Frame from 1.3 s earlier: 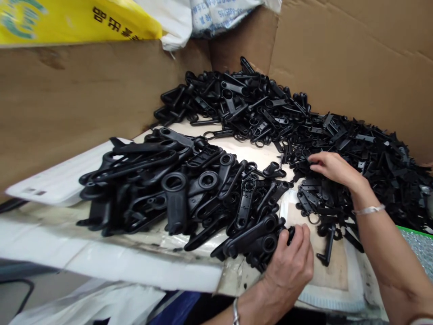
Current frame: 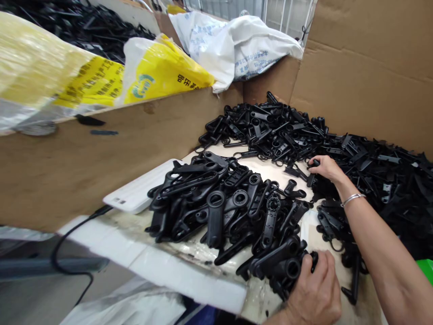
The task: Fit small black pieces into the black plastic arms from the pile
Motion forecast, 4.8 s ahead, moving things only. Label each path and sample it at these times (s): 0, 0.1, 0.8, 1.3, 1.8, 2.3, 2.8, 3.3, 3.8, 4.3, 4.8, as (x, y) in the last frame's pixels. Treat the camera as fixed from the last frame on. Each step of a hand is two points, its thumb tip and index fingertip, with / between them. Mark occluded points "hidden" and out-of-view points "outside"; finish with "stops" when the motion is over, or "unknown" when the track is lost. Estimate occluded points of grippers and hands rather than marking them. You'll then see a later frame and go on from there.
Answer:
black plastic arm with ring end: hidden hidden hidden outside (359, 310) (360, 321) (351, 312) (351, 311) outside hidden hidden
small black round insert: (315, 163) (325, 162) (390, 239) (376, 251) (364, 262) (368, 290) (381, 303) (359, 303) outside hidden hidden
left hand: (336, 284)/(333, 267) (336, 283)/(332, 266) (328, 267)/(328, 257) outside outside/(367, 298) outside/(369, 300) outside/(359, 292) outside/(360, 286) outside (303, 266)/(310, 237) (325, 291)/(338, 273)
right hand: (310, 171)/(309, 166) (315, 168)/(315, 163) (371, 243)/(359, 223) outside/(392, 292) (366, 267)/(358, 254) (373, 290)/(359, 277) (377, 311)/(368, 291) (363, 313)/(352, 292) outside (354, 295)/(347, 272) (372, 324)/(360, 311)

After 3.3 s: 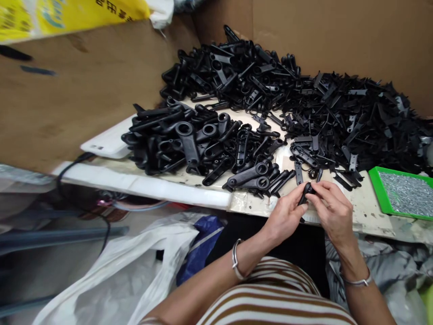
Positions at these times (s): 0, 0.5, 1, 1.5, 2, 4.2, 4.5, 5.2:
black plastic arm with ring end: (304, 194) (312, 216) hidden hidden hidden hidden hidden hidden
small black round insert: (310, 189) (319, 211) hidden hidden hidden hidden hidden hidden
black plastic arm with ring end: (319, 174) (319, 174) (319, 174) (324, 185) (320, 186) hidden (271, 171) (286, 183)
left hand: (312, 207)/(314, 181) (316, 219)/(322, 202) (261, 163)/(267, 145) (277, 173)/(284, 158) (273, 183)/(281, 170) unknown
right hand: (312, 193)/(306, 184) (315, 214)/(306, 209) (312, 191)/(311, 183) (320, 200)/(315, 198) (317, 199)/(314, 197) unknown

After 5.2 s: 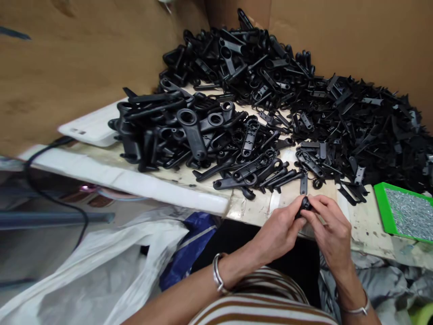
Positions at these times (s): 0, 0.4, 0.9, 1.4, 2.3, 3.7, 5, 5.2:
black plastic arm with ring end: hidden hidden hidden hidden (315, 182) (311, 208) hidden hidden
small black round insert: hidden hidden hidden hidden (342, 206) (317, 201) hidden hidden
left hand: (304, 219)/(313, 200) (308, 221)/(315, 204) (263, 167)/(274, 153) (308, 166)/(310, 165) (304, 181)/(309, 167) (323, 224)/(321, 197) (264, 171)/(275, 157) (253, 154)/(259, 139)
right hand: (309, 210)/(304, 199) (310, 213)/(301, 228) (322, 158)/(314, 155) (341, 162)/(337, 158) (342, 207)/(333, 196) (319, 207)/(318, 194) (316, 172)/(314, 169) (314, 170)/(312, 170)

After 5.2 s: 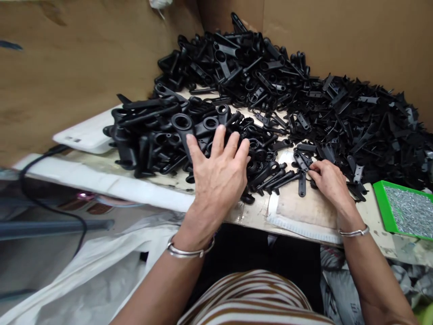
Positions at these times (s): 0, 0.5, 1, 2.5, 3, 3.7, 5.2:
black plastic arm with ring end: hidden (310, 208) (299, 201) (306, 218) hidden hidden hidden
small black round insert: (313, 184) (313, 184) (323, 187) (310, 214) hidden hidden hidden
left hand: (249, 156)/(255, 141) (314, 215)/(317, 210) (312, 212)/(309, 185) (309, 221)/(316, 208) (248, 162)/(263, 149) (280, 201)/(290, 193) (279, 198)/(285, 192)
right hand: (312, 171)/(310, 170) (324, 201)/(316, 198) (323, 194)/(319, 183) (312, 216)/(295, 215) (330, 186)/(329, 170) (308, 176)/(299, 163) (330, 140)/(325, 142)

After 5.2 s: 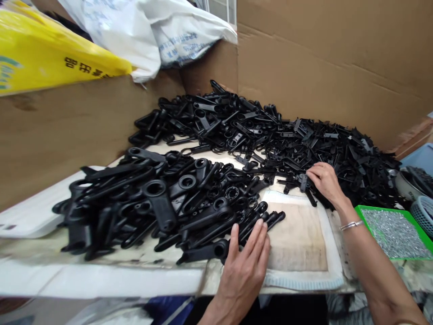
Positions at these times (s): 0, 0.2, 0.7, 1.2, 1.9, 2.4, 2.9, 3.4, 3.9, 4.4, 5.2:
small black round insert: hidden hidden hidden (318, 188) (306, 211) (303, 209) stops
thick black plastic arm with socket: hidden hidden hidden hidden hidden hidden hidden (241, 163) (218, 183) (216, 196) (216, 196)
left hand: (264, 249)/(271, 238) (263, 250)/(271, 239) (263, 249)/(271, 239) (265, 251)/(270, 242) (265, 250)/(269, 242) (261, 236)/(268, 230) (250, 175)/(255, 166) (233, 166)/(242, 153) (210, 190)/(217, 174) unknown
right hand: (307, 173)/(304, 174) (304, 158)/(301, 157) (306, 155)/(303, 156) (320, 186)/(313, 183) (311, 209)/(300, 208) (304, 213)/(298, 206) stops

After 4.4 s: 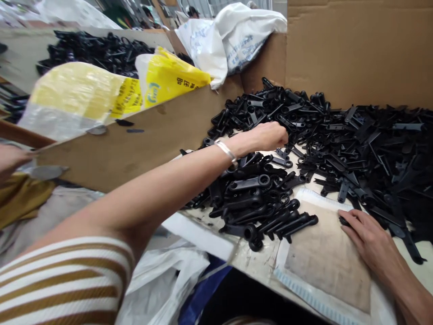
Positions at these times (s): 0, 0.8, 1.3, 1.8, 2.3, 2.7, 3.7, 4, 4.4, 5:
small black round insert: (344, 220) (344, 219) (343, 220) (342, 219) (343, 219) (372, 208) (369, 282) (377, 278) (348, 262) (352, 278)
black plastic arm with ring end: hidden hidden hidden hidden hidden (356, 221) (345, 294) (345, 284) (332, 278) (330, 287)
black plastic arm with knob: hidden (296, 133) (295, 123) (309, 145) (326, 172) (344, 201) outside (317, 321) (315, 288) (315, 306)
right hand: (345, 226)/(339, 214) (346, 225)/(337, 213) (345, 224)/(338, 213) (345, 225)/(338, 213) (344, 223)/(336, 215) (373, 217)/(368, 201) (368, 289)/(369, 272) (371, 286)/(373, 268) (350, 270)/(345, 254) (346, 283)/(350, 265)

